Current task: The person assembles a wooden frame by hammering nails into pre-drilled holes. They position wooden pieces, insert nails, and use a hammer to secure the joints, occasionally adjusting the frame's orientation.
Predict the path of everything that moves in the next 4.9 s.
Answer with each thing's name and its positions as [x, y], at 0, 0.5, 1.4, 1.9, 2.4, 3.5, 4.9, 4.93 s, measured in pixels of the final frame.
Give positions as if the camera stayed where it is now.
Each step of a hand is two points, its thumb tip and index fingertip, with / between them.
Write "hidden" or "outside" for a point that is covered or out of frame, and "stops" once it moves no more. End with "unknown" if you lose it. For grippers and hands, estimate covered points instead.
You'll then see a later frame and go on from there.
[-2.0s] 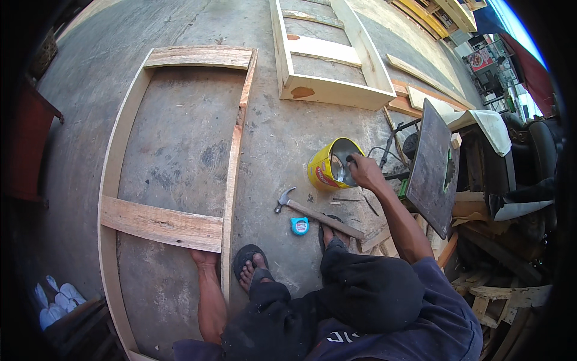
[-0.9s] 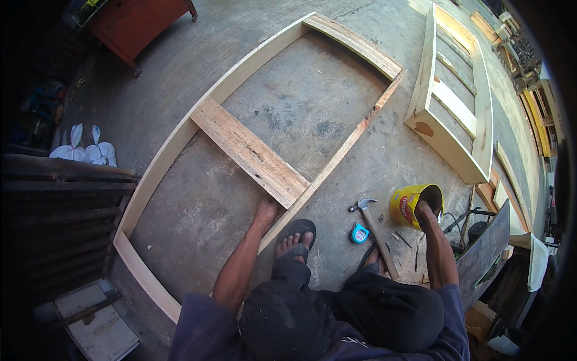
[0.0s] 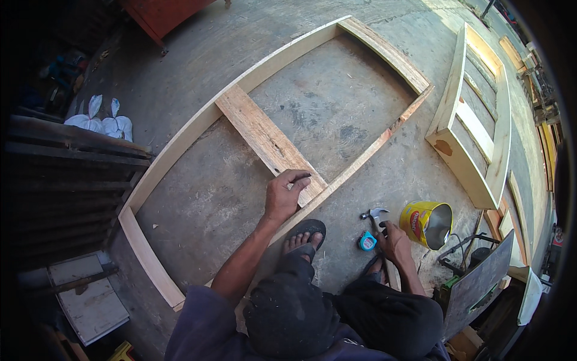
claw hammer with wooden handle: [382, 240] [386, 222] [311, 175] [314, 170] [305, 163] [379, 166] [318, 169] [328, 168]
small metal nail: [304, 177] [279, 158] [281, 166] [281, 166] hidden hidden hidden hidden
left hand: [309, 182]/[308, 173] [287, 158]/[282, 157] [293, 166]/[286, 162] [292, 166]/[285, 160] [268, 141]/[278, 142] [271, 147]/[289, 144] [277, 150]/[292, 145] [279, 150]/[294, 147]
right hand: [374, 236]/[383, 228] [381, 233]/[386, 226] [324, 196]/[323, 173] [327, 190]/[327, 167] [322, 192]/[324, 165] [340, 192]/[346, 173] [331, 196]/[337, 184] [332, 193]/[339, 182]

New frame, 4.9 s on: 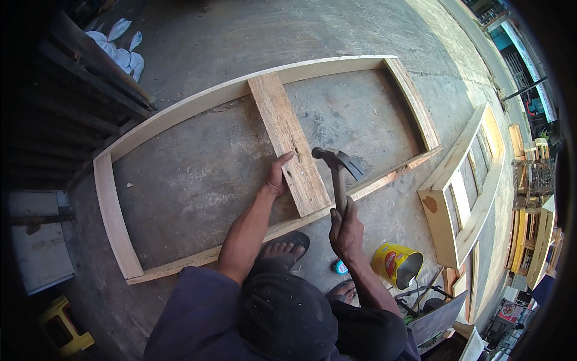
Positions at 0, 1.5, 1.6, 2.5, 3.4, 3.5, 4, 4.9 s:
wooden frame with one wide middle crosspiece: [288, 142] [338, 150] [387, 157] [309, 110] [309, 119] [314, 120] [297, 122] [485, 145]
claw hammer with wooden handle: [339, 188] [375, 271] [375, 271] [375, 271] [375, 271] [375, 271] [375, 271] hidden
left hand: [291, 151]/[302, 153] [308, 114]/[307, 145] [344, 112]/[312, 125] [172, 116]/[209, 29] [217, 180]/[220, 157] [160, 203]/[146, 185] [130, 195]/[116, 204] [371, 287]/[411, 277]
right hand: [332, 211]/[341, 202] [377, 252]/[369, 194] [397, 251]/[390, 168] [310, 180]/[315, 168] [335, 170]/[339, 159] [333, 176]/[340, 162] [328, 207]/[342, 189] [388, 227]/[392, 218]

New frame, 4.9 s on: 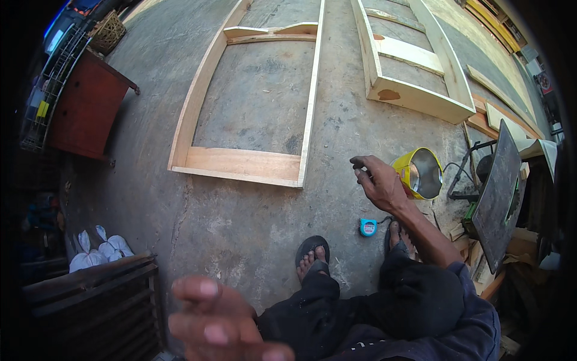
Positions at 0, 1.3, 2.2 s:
wooden frame with one wide middle crosspiece: [269, 50] [370, 37] [370, 46]
claw hammer with wooden handle: hidden [496, 222] [400, 199]
left hand: [252, 327]/[231, 328] [323, 169]/[317, 183] [318, 157]/[309, 185]
right hand: [358, 175]/[354, 163] [486, 233]/[473, 217] [396, 234]/[405, 225]

